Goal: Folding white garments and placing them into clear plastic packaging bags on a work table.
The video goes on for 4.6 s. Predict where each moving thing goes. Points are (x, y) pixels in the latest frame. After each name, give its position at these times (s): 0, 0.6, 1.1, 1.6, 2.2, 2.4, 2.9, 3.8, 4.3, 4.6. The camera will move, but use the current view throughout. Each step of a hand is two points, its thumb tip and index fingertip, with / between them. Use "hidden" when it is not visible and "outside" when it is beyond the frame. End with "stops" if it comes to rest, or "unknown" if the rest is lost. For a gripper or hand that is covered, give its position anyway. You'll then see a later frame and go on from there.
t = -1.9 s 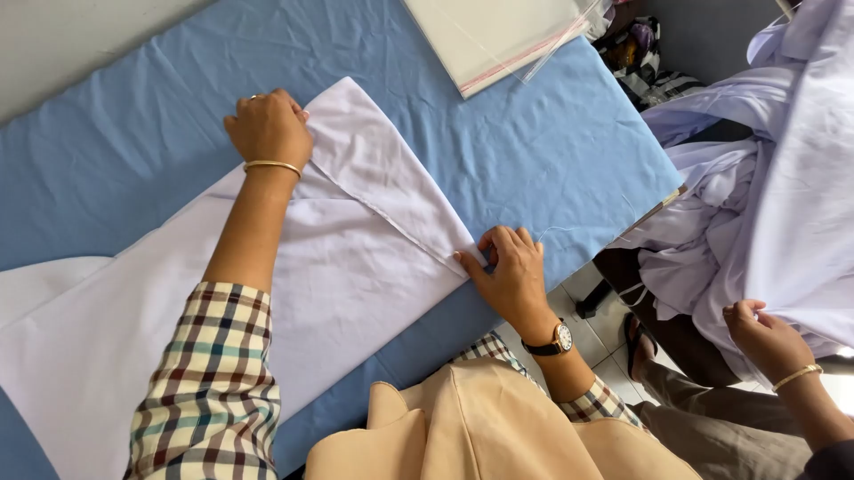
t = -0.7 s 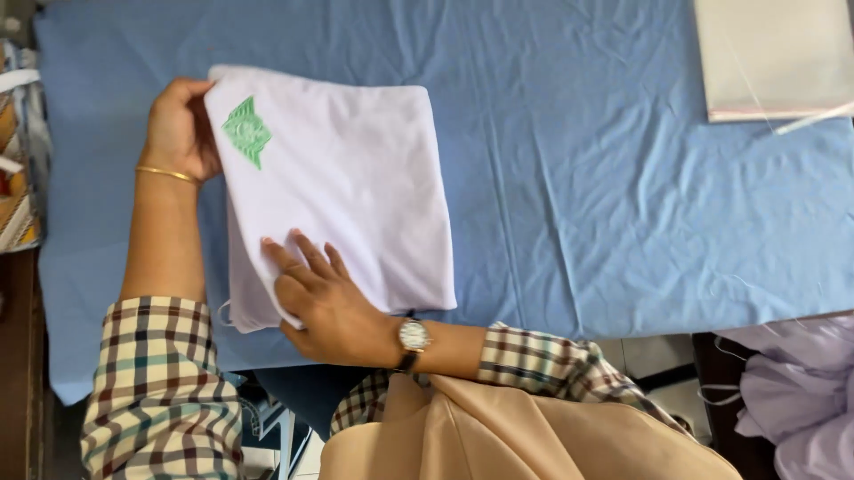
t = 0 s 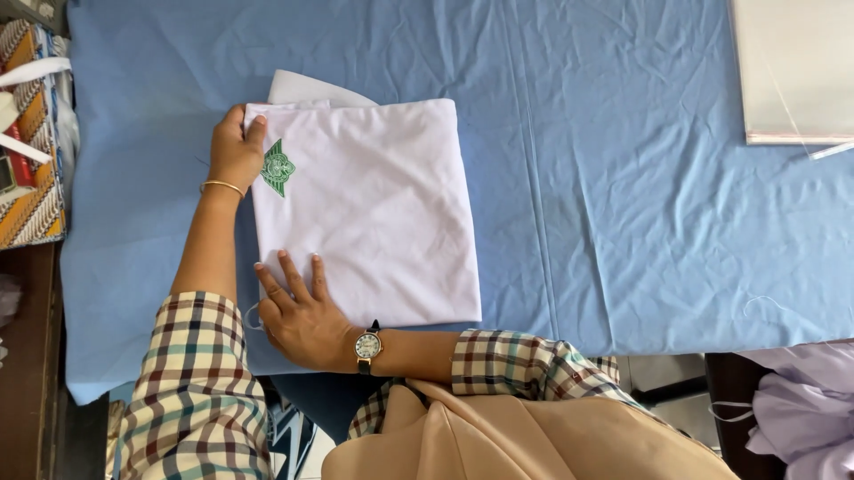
white garment with green emblem: (363, 211) (366, 207) (364, 209) (367, 3) (450, 206) (440, 208) (397, 213) (383, 212) (390, 207) (386, 222)
left hand: (261, 116)/(262, 113) (320, 169)/(298, 132) (296, 118)/(290, 125) (145, 91)/(126, 38) (348, 291)/(360, 272) (569, 320)/(529, 283) (378, 269)/(385, 269) (379, 286)/(341, 268) (383, 286)/(344, 274) (492, 282)/(466, 263)
right hand: (267, 323)/(269, 310) (402, 166)/(411, 116) (428, 140)/(451, 128) unknown

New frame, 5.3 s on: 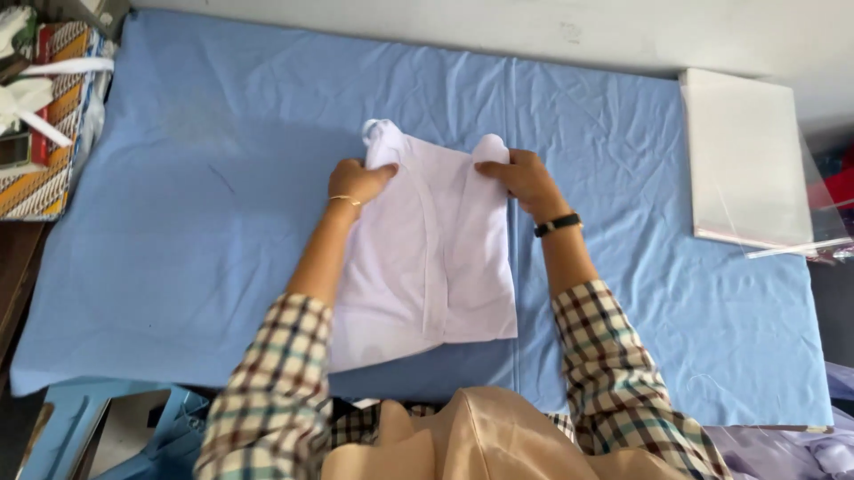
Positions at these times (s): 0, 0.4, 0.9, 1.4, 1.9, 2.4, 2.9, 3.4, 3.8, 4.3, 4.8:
white garment with green emblem: (427, 247) (465, 100) (443, 247) (443, 243) (520, 254) (497, 259) (489, 230) (492, 225) (498, 239) (519, 248) (464, 309)
left hand: (394, 162)/(376, 166) (333, 116)/(334, 69) (338, 318)/(340, 305) (363, 321)/(360, 333) (366, 334)/(348, 353) (369, 197)/(348, 209) (336, 143)/(319, 132) (330, 269)/(297, 274) (302, 279)/(275, 289) (334, 153)/(319, 150) (229, 455)/(238, 456)
right hand: (478, 167)/(487, 161) (653, 134)/(684, 97) (456, 307)/(464, 281) (389, 319)/(398, 309) (722, 319)/(723, 320) (670, 227)/(696, 212) (762, 181)/(768, 162) (666, 312)/(678, 306) (700, 356)/(706, 353) (559, 203)/(575, 190) (576, 449)/(584, 444)

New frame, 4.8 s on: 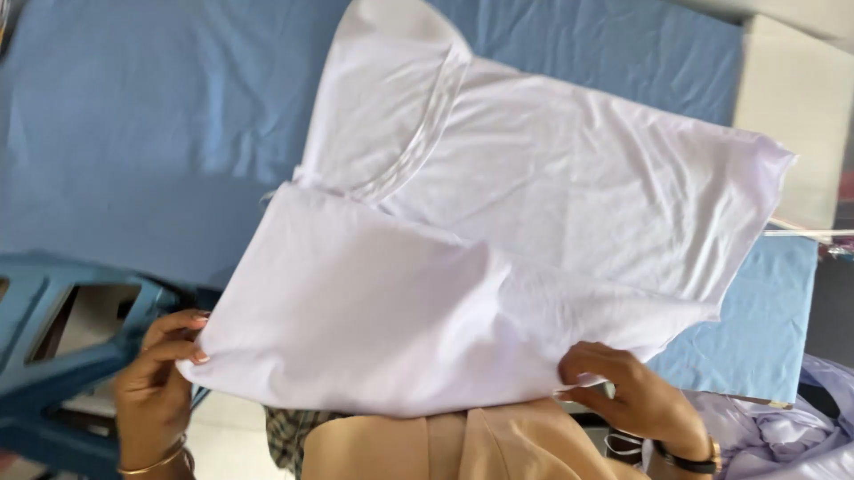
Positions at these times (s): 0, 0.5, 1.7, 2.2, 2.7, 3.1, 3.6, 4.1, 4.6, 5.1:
white garment with green emblem: (474, 233) (450, 271) (380, 250) (421, 238) (459, 242) (496, 245) (497, 284) (494, 255) (448, 249) (449, 231)
left hand: (196, 351)/(206, 354) (226, 385)/(245, 383) (243, 436)/(258, 426) (253, 400)/(266, 401) (255, 373)/(260, 386) (245, 367)/(248, 385) (236, 367)/(241, 379) (247, 372)/(249, 386) (256, 377)/(263, 381) (265, 365)/(267, 375)
right hand: (562, 392)/(570, 387) (375, 221)/(392, 203) (399, 237)/(386, 227) (334, 102)/(331, 92) (401, 134)/(413, 113) (513, 373)/(508, 362) (556, 432)/(563, 424) (571, 396)/(569, 360) (355, 92)/(373, 94) (354, 83)/(383, 74)

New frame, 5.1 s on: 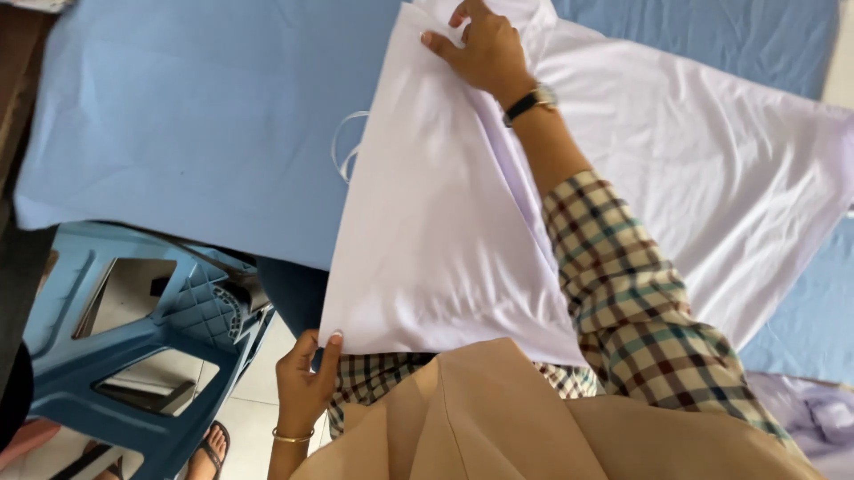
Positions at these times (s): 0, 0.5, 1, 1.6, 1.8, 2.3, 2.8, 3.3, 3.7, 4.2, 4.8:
white garment with green emblem: (534, 200) (571, 195) (578, 211) (584, 193) (593, 196) (590, 182) (584, 184) (543, 195) (548, 190) (537, 180) (575, 196)
left hand: (335, 337)/(335, 347) (325, 337)/(322, 353) (326, 330)/(323, 336) (359, 370)/(357, 348) (333, 348)/(344, 342) (380, 307)/(354, 288) (345, 339)/(342, 353) (338, 335)/(337, 339) (354, 342)/(350, 329) (336, 315)/(340, 312) (316, 321)/(311, 318)
right hand: (431, 37)/(461, 28) (565, 279)/(582, 289) (638, 319)/(667, 309) (605, 360)/(609, 354) (640, 381)/(635, 370) (662, 381)/(647, 375) (621, 256)/(607, 245) (424, 12)/(444, 8) outside outside (603, 364)/(639, 336)

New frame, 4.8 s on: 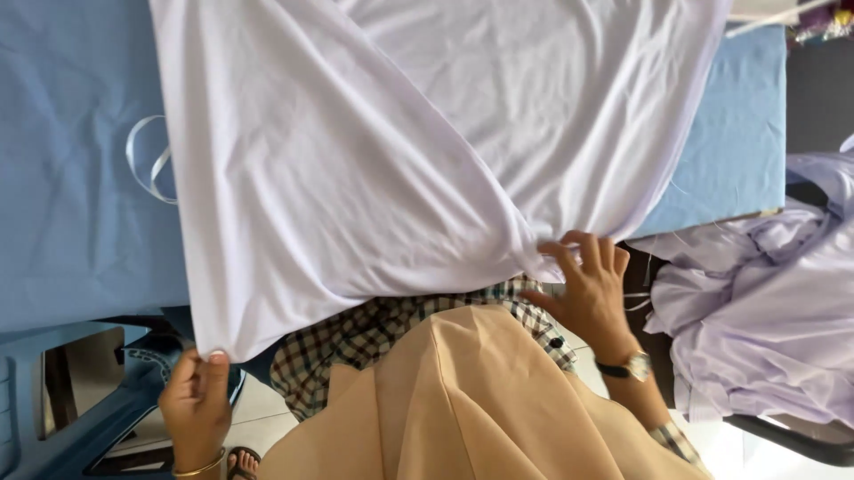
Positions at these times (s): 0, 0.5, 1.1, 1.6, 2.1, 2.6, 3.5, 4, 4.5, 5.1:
white garment with green emblem: (434, 133) (435, 148) (439, 140) (435, 145) (440, 60) (451, 41) (444, 24) (441, 33) (425, 7) (441, 19)
left hand: (222, 357)/(222, 354) (212, 360)/(191, 346) (233, 357)/(229, 340) (172, 366)/(202, 357) (109, 80)/(124, 79) outside (153, 56)/(141, 46) (149, 151)/(131, 134) (136, 72)/(130, 60) (227, 109)/(204, 125)
right hand: (518, 292)/(544, 252) (591, 282)/(591, 276) (585, 312)/(586, 285) (655, 278)/(646, 281) (652, 94)/(644, 84) outside outside outside outside outside

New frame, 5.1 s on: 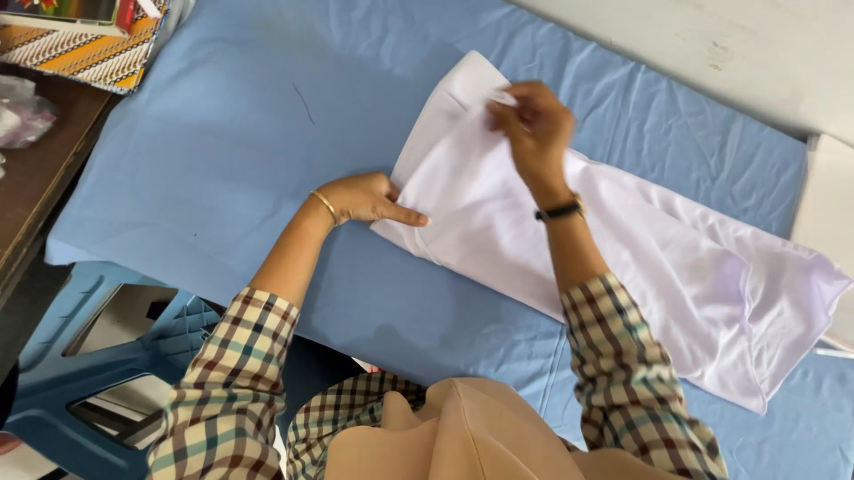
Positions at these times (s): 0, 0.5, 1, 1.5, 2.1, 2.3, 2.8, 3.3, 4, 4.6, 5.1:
white garment with green emblem: (614, 247) (606, 252) (569, 244) (580, 244) (593, 247) (591, 243) (592, 252) (604, 260) (566, 240) (563, 228) (536, 234)
left hand: (422, 216)/(394, 213) (402, 201)/(376, 201) (396, 196)/(387, 206) (392, 198)/(376, 193) (503, 237)/(508, 196) (501, 245)/(502, 193) (498, 208)/(484, 160) (516, 210)/(516, 171) (812, 257)/(804, 250) (702, 223)/(700, 193) (742, 263)/(736, 262)
right hand: (492, 107)/(502, 102) (444, 116)/(456, 81) (643, 267)/(654, 251) (795, 292)/(836, 313) (847, 269)/outside (822, 262)/(848, 263) (774, 264)/(795, 266) (777, 386)/(807, 398) (770, 391)/(787, 407) (728, 390)/(731, 358) (708, 376)/(725, 403)

